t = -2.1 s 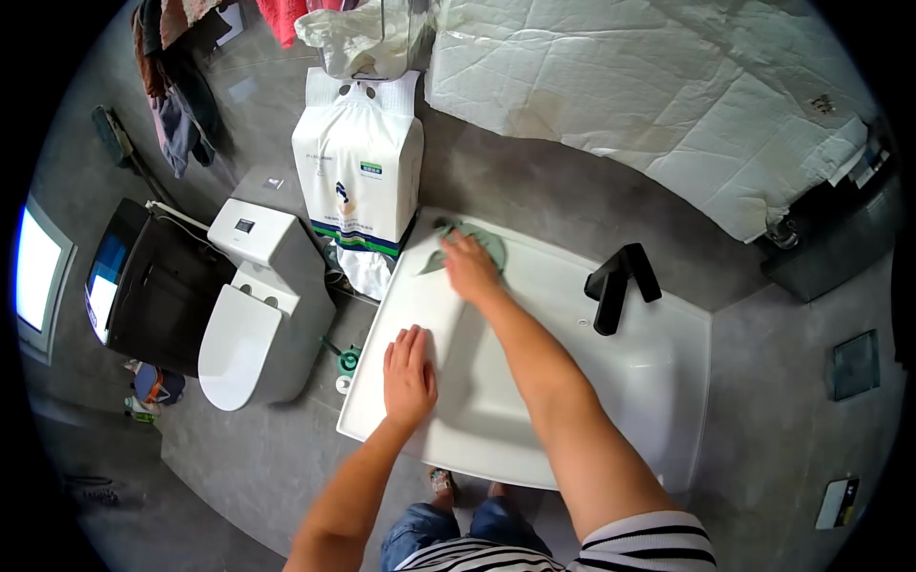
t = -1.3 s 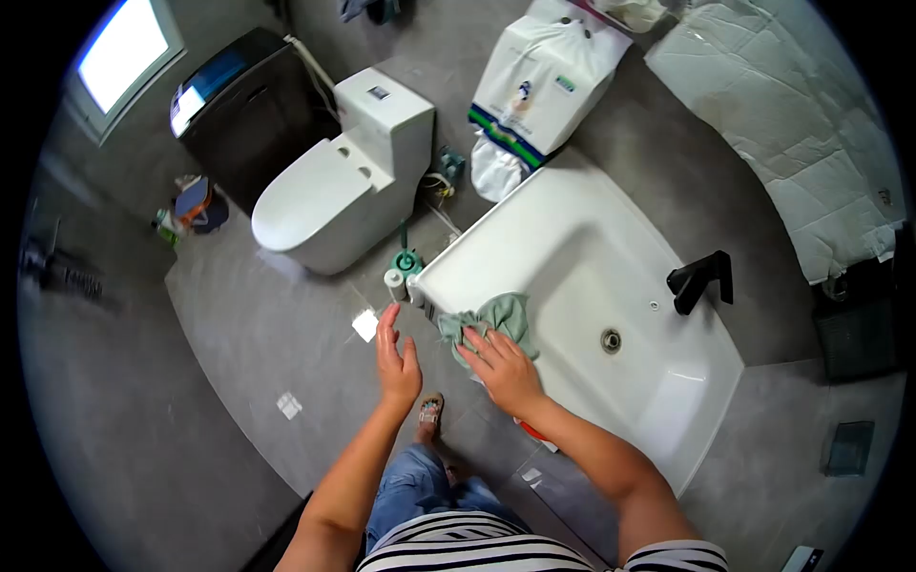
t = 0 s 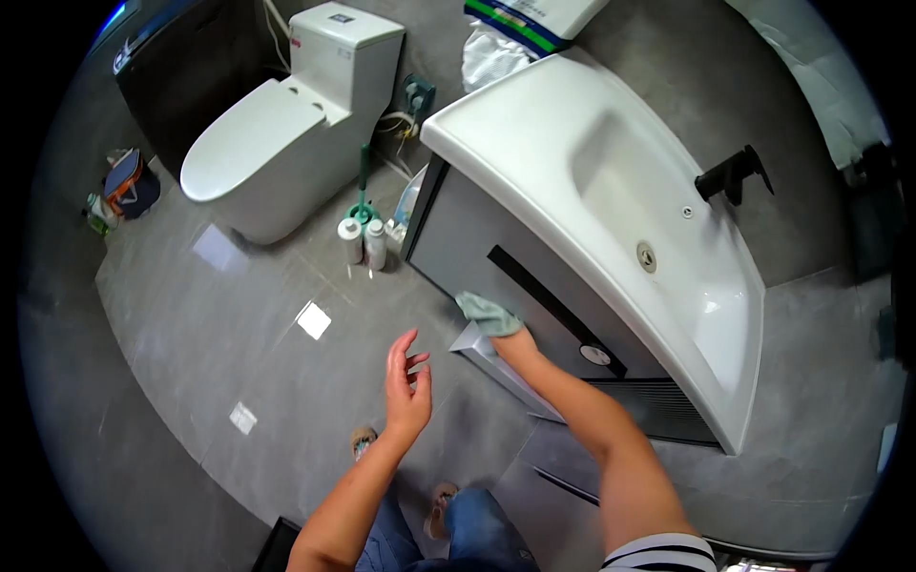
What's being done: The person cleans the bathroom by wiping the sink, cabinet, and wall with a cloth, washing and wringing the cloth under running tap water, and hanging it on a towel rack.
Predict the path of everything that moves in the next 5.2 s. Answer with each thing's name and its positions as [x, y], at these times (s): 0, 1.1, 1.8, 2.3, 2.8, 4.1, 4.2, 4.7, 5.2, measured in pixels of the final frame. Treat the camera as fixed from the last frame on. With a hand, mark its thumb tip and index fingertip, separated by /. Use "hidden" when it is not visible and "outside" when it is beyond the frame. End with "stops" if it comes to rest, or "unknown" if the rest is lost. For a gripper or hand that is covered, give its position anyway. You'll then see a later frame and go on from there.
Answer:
green cleaning cloth: [488, 315] [644, 394] [643, 430] [624, 443] [656, 464] [823, 492] [851, 491] [862, 413] hidden
left hand: [425, 369]/[414, 333] [572, 402]/[605, 394] [583, 420]/[613, 418] [579, 437]/[606, 438] [600, 434]/[626, 434] [743, 509]/[782, 481] [774, 507]/[812, 475] [836, 443]/[863, 411] unknown
right hand: [485, 326]/[469, 303] [645, 395]/[654, 387] [628, 416]/[655, 432] [613, 453]/[618, 446] [652, 477]/[664, 462] [814, 511]/[828, 488] unknown

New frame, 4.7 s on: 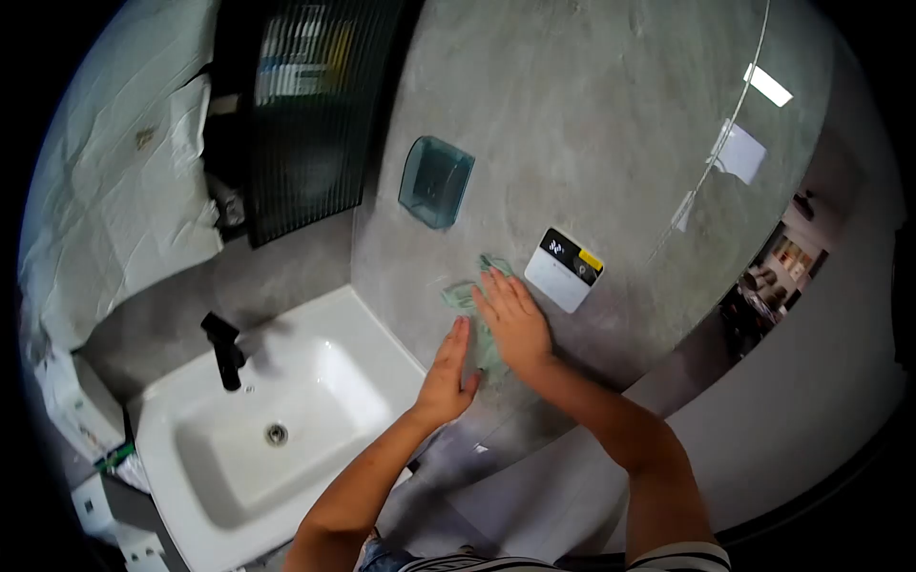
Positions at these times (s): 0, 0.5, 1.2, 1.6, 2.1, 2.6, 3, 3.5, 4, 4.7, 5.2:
green cleaning cloth: [478, 303] [495, 176] [530, 161] [588, 213] [560, 351] [414, 310] [364, 246] [354, 331] [268, 349] [326, 378] [291, 331]
left hand: [475, 373]/[468, 319] [475, 295]/[476, 230] [471, 272]/[475, 211] [490, 287]/[496, 225] [481, 331]/[491, 278] [386, 345]/[371, 298] [344, 349]/[329, 309] [326, 383]/[305, 351] [301, 402]/[275, 377] [311, 416]/[286, 389] [307, 429]/[284, 400]
right hand: [492, 321]/[479, 289] [524, 188]/[502, 147] [542, 203]/[520, 140] [608, 258]/[586, 197] [566, 385]/[559, 346] [426, 331]/[411, 312] [374, 269]/[365, 250] [355, 345]/[355, 319] [275, 365]/[260, 355] [343, 387]/[330, 383] [307, 359]/[286, 345]

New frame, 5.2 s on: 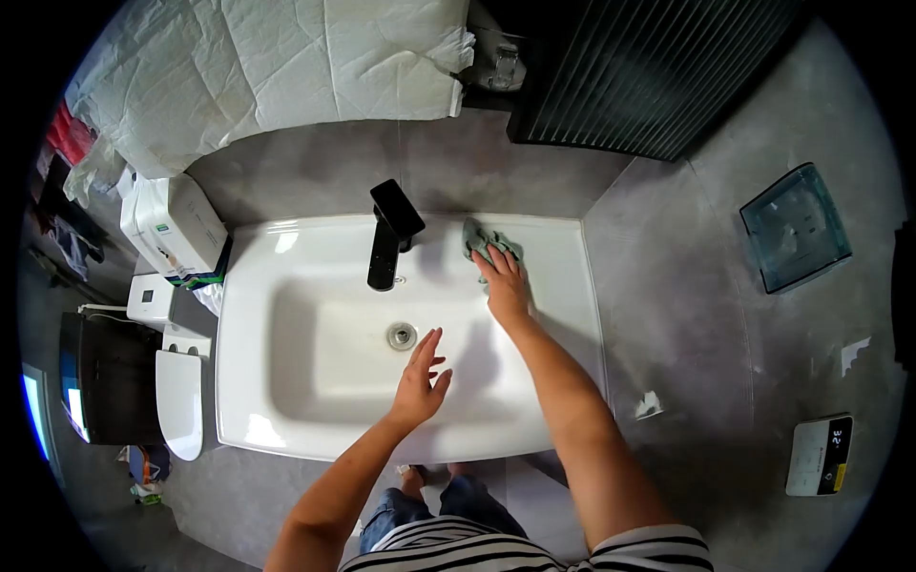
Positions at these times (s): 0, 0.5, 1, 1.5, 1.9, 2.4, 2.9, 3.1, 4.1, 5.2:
green cleaning cloth: [488, 243] [403, 347] [386, 308] [375, 313] [434, 284] [460, 347] [361, 302] [322, 305] [355, 316] [473, 318]
left hand: [446, 376]/[438, 333] [390, 332]/[397, 329] [368, 288]/[380, 290] [367, 290]/[388, 297] [422, 292]/[419, 281] [446, 322]/[466, 335] [345, 309]/[337, 295] [315, 319]/[301, 299] [295, 353]/[290, 336] [396, 369]/[395, 361]
right hand: [488, 284]/[473, 257] [436, 300]/[431, 285] [414, 269]/[415, 260] [359, 322]/[371, 315] [459, 264]/[457, 253] [463, 329]/[460, 329] [385, 291]/[391, 286] [328, 288]/[337, 279] [358, 354]/[335, 339] [479, 335]/[467, 336]

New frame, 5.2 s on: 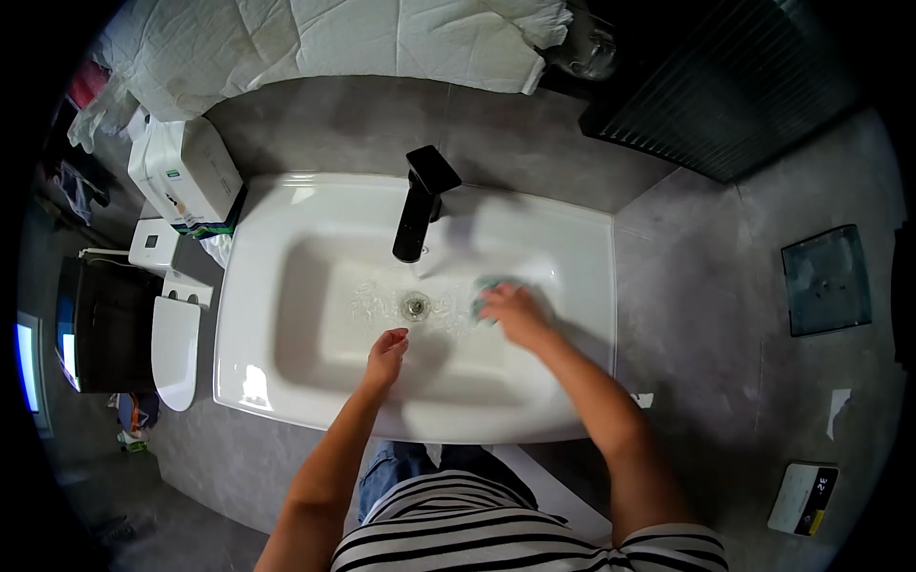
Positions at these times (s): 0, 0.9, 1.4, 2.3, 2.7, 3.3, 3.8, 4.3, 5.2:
green cleaning cloth: [494, 299] [407, 317] [432, 341] [428, 313] [431, 306] [404, 328] [425, 329] [438, 342] [445, 326]
left hand: [407, 341]/[407, 332] [387, 322]/[398, 327] [414, 316]/[425, 319] [418, 285]/[438, 289] [412, 292]/[412, 288] [363, 314]/[363, 308] [388, 319]/[374, 315] [427, 315]/[443, 315] [444, 330]/[445, 309]
right hand: [497, 317]/[485, 316] [402, 336]/[411, 323] [443, 309]/[452, 310] [423, 291]/[451, 231] [441, 286]/[462, 226] [431, 324]/[433, 314] [448, 328]/[446, 314] [450, 320]/[453, 319] [446, 339]/[444, 325]

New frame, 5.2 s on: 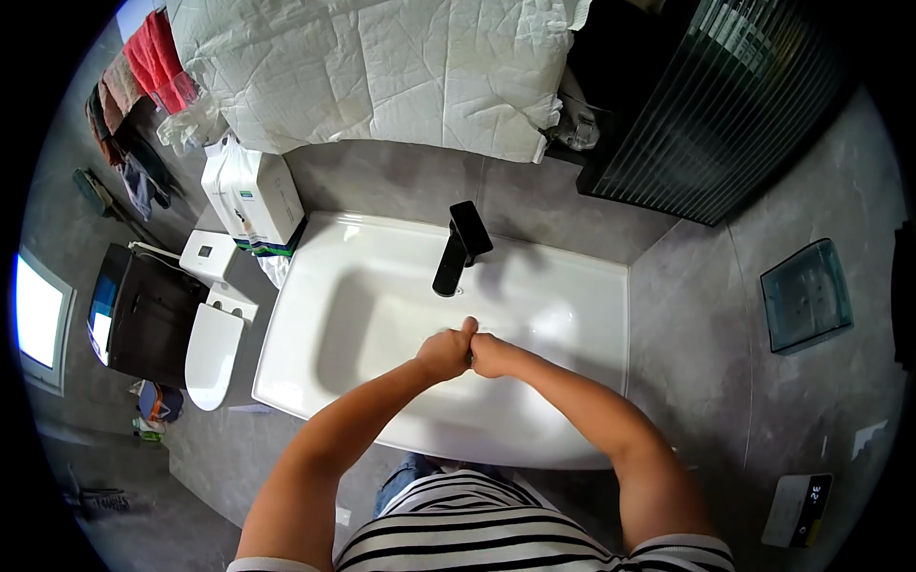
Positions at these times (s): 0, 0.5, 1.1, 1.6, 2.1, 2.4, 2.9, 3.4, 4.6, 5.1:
green cleaning cloth: [471, 355] [468, 359] [468, 355] [461, 381] [468, 359] [457, 364] [388, 360] [229, 381] [157, 216] [124, 147]
left hand: [470, 357]/[472, 339] [475, 373]/[468, 375] [466, 359]/[462, 334] [484, 386]/[471, 386] [465, 365]/[462, 344] [458, 378]/[447, 351] [390, 388]/[387, 364] [203, 395]/[205, 379] [123, 207]/[126, 195] unknown
right hand: [471, 366]/[470, 355] [483, 378]/[476, 336] [479, 361]/[478, 355] [474, 376]/[462, 359] [481, 367]/[479, 360] [458, 388]/[454, 361] [391, 371]/[388, 359] [210, 393]/[205, 371] [142, 209]/[145, 196] [107, 129]/[112, 113]

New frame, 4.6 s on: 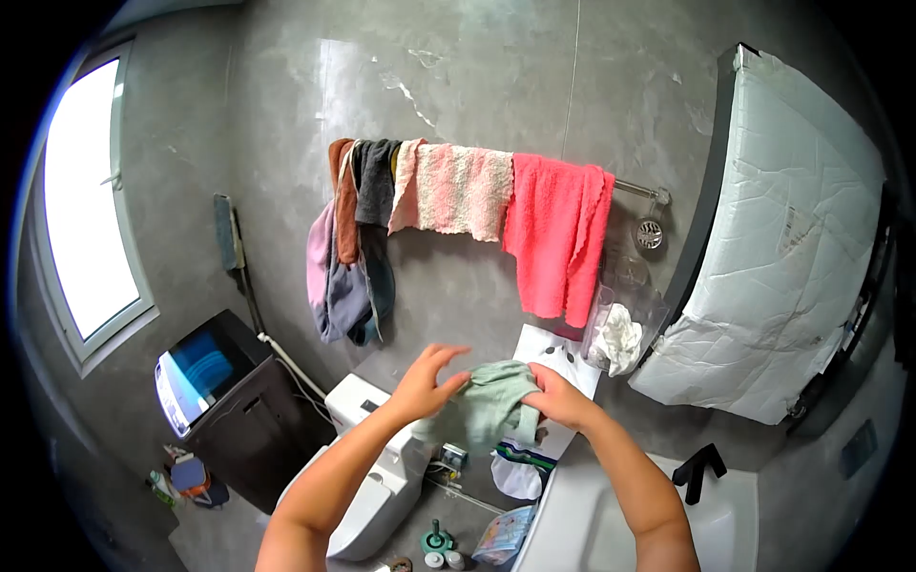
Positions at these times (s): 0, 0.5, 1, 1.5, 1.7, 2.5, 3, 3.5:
green cleaning cloth: [487, 400] [473, 290] [440, 225] [437, 242] [474, 180] [470, 207] stops
pink and white striped towel: [451, 190] [435, 184] [404, 175] stops
left hand: [465, 371]/[465, 356] [469, 181]/[477, 142] [414, 177]/[419, 146] [427, 178]/[442, 180] [454, 118]/[457, 114] [441, 174]/[446, 166] [487, 399]/[494, 396] [593, 522]/[595, 499]
right hand: [517, 397]/[512, 379] [479, 253]/[491, 236] [430, 185]/[431, 151] [480, 207]/[474, 215] [487, 117]/[489, 117] [477, 180]/[469, 174] [530, 369]/[484, 357] [618, 535]/[616, 522]

